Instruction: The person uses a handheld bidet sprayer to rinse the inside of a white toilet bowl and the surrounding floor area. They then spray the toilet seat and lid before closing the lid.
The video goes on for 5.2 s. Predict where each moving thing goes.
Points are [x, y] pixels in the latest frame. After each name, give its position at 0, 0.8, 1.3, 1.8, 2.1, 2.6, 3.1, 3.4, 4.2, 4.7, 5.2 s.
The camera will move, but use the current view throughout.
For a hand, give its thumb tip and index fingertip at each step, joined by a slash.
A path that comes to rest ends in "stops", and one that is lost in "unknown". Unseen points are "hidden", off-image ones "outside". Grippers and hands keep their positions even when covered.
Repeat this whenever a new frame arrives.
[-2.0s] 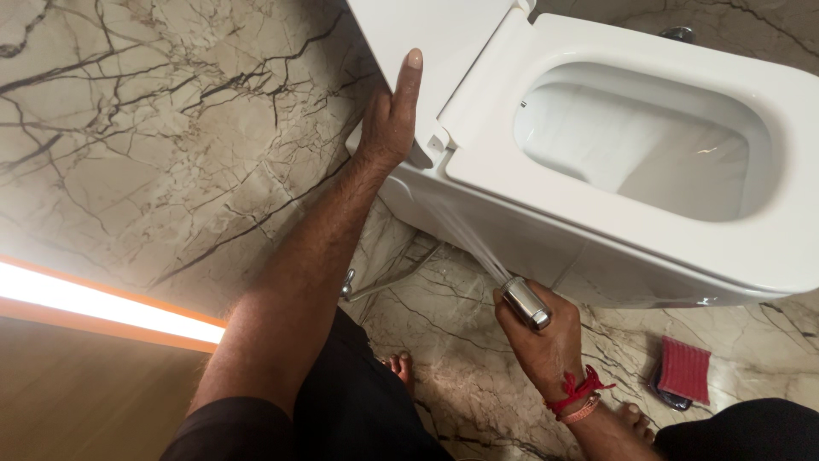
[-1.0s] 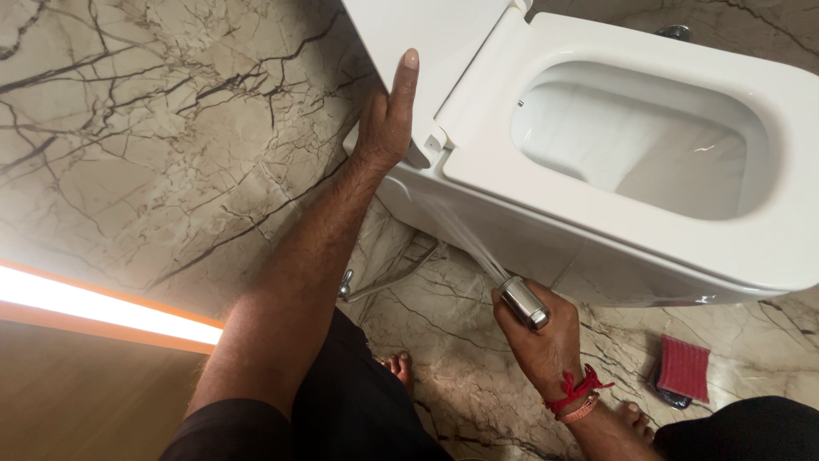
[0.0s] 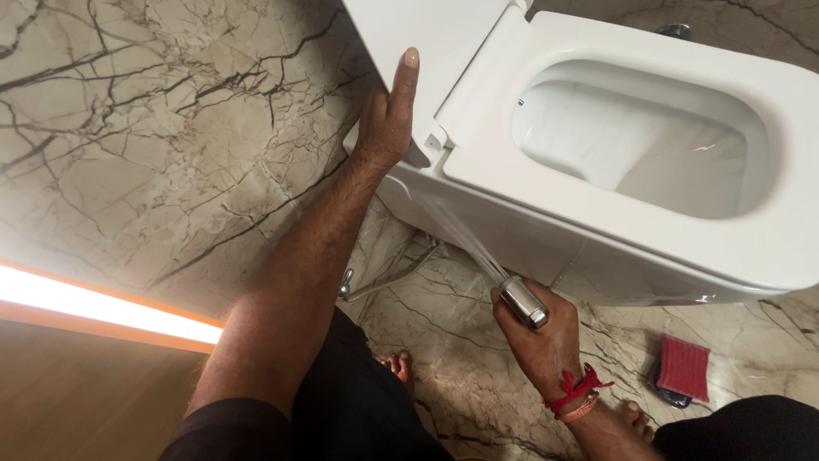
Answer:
chrome handheld bidet sprayer: [523, 300] [523, 300] [521, 300] [519, 300] [520, 300] [518, 297] [528, 306] [559, 314] [581, 303] [585, 313] [616, 316]
white toilet lid: [433, 40] [432, 40] [432, 40] [430, 41] [430, 42] [431, 41] [434, 41] [434, 41] outside outside outside
left hand: [411, 64]/[408, 113] [409, 65]/[411, 111] [407, 68]/[408, 113] [407, 66]/[410, 108] [406, 69]/[407, 112] [409, 62]/[407, 115] [412, 63]/[416, 110] [412, 62]/[415, 111] [409, 49]/[368, 21] [404, 31]/outside [423, 32]/outside
right hand: [495, 297]/[500, 305] [494, 298]/[499, 304] [492, 299]/[497, 305] [491, 299]/[496, 304] [492, 299]/[496, 304] [492, 298]/[495, 300] [511, 310]/[515, 311] [537, 311]/[543, 314] [561, 321]/[550, 300] [544, 315]/[548, 311] [579, 303]/[580, 323]

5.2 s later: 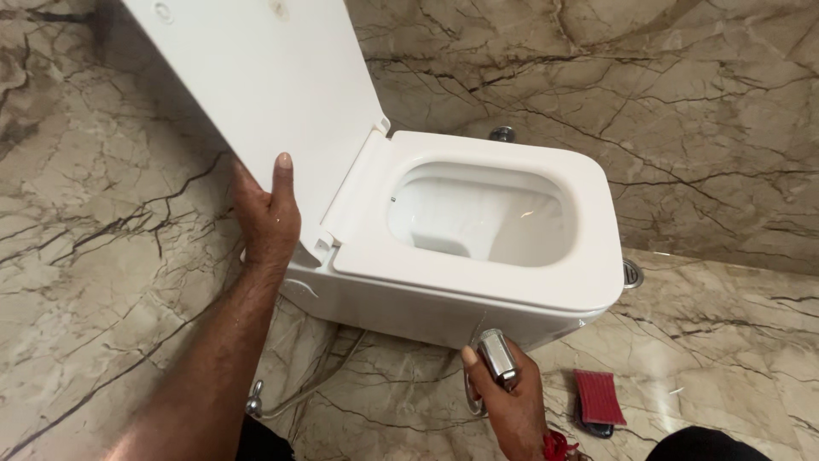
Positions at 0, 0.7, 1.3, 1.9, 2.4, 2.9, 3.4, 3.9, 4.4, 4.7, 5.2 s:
chrome handheld bidet sprayer: [498, 355] [501, 356] [502, 356] [500, 358] [497, 359] [497, 360] [499, 361] [531, 336] [570, 293] [584, 309] [648, 294]
white toilet lid: [275, 92] [377, 86] [504, 134] [503, 172] [488, 194] [478, 208] [470, 215] [468, 208] stops
left hand: [285, 158]/[252, 136] [356, 173]/[345, 128] [411, 224]/[445, 186] [405, 255]/[459, 222] [445, 289]/[460, 237] [446, 300]/[461, 250] [446, 302]/[459, 257] [464, 279]/[466, 235] [522, 243]/[512, 203] [535, 234]/[523, 197] [536, 233]/[524, 197]
right hand: [466, 351]/[473, 369] [470, 349]/[474, 367] [471, 349]/[478, 368] [471, 351]/[477, 372] [465, 350]/[474, 372] [464, 351]/[473, 374] [466, 351]/[473, 372] [495, 330]/[501, 344] [535, 294]/[551, 314] [551, 305]/[560, 327] [610, 285]/[615, 314]

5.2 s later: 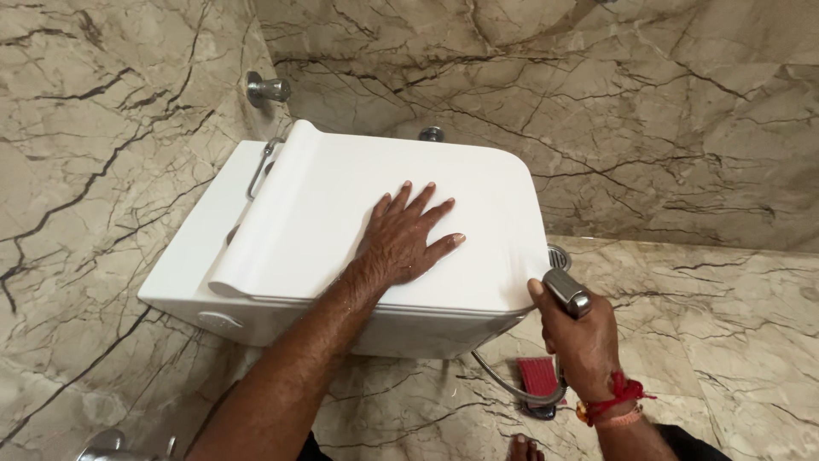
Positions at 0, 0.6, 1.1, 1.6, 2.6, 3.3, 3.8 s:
chrome handheld bidet sprayer: [567, 292] [604, 274] [600, 277] [573, 284] [492, 320] [450, 314] [413, 315]
left hand: [460, 239]/[448, 201] [458, 249]/[445, 212] [459, 249]/[445, 213] [459, 248]/[446, 212] [449, 247]/[443, 219] [379, 237]/[378, 213] [354, 235]/[353, 208]
right hand: [532, 287]/[539, 314] [569, 265]/[572, 284] [567, 267]/[567, 286] [539, 279]/[542, 300] [460, 313]/[473, 328] [418, 310]/[431, 331] [379, 316]/[398, 335]

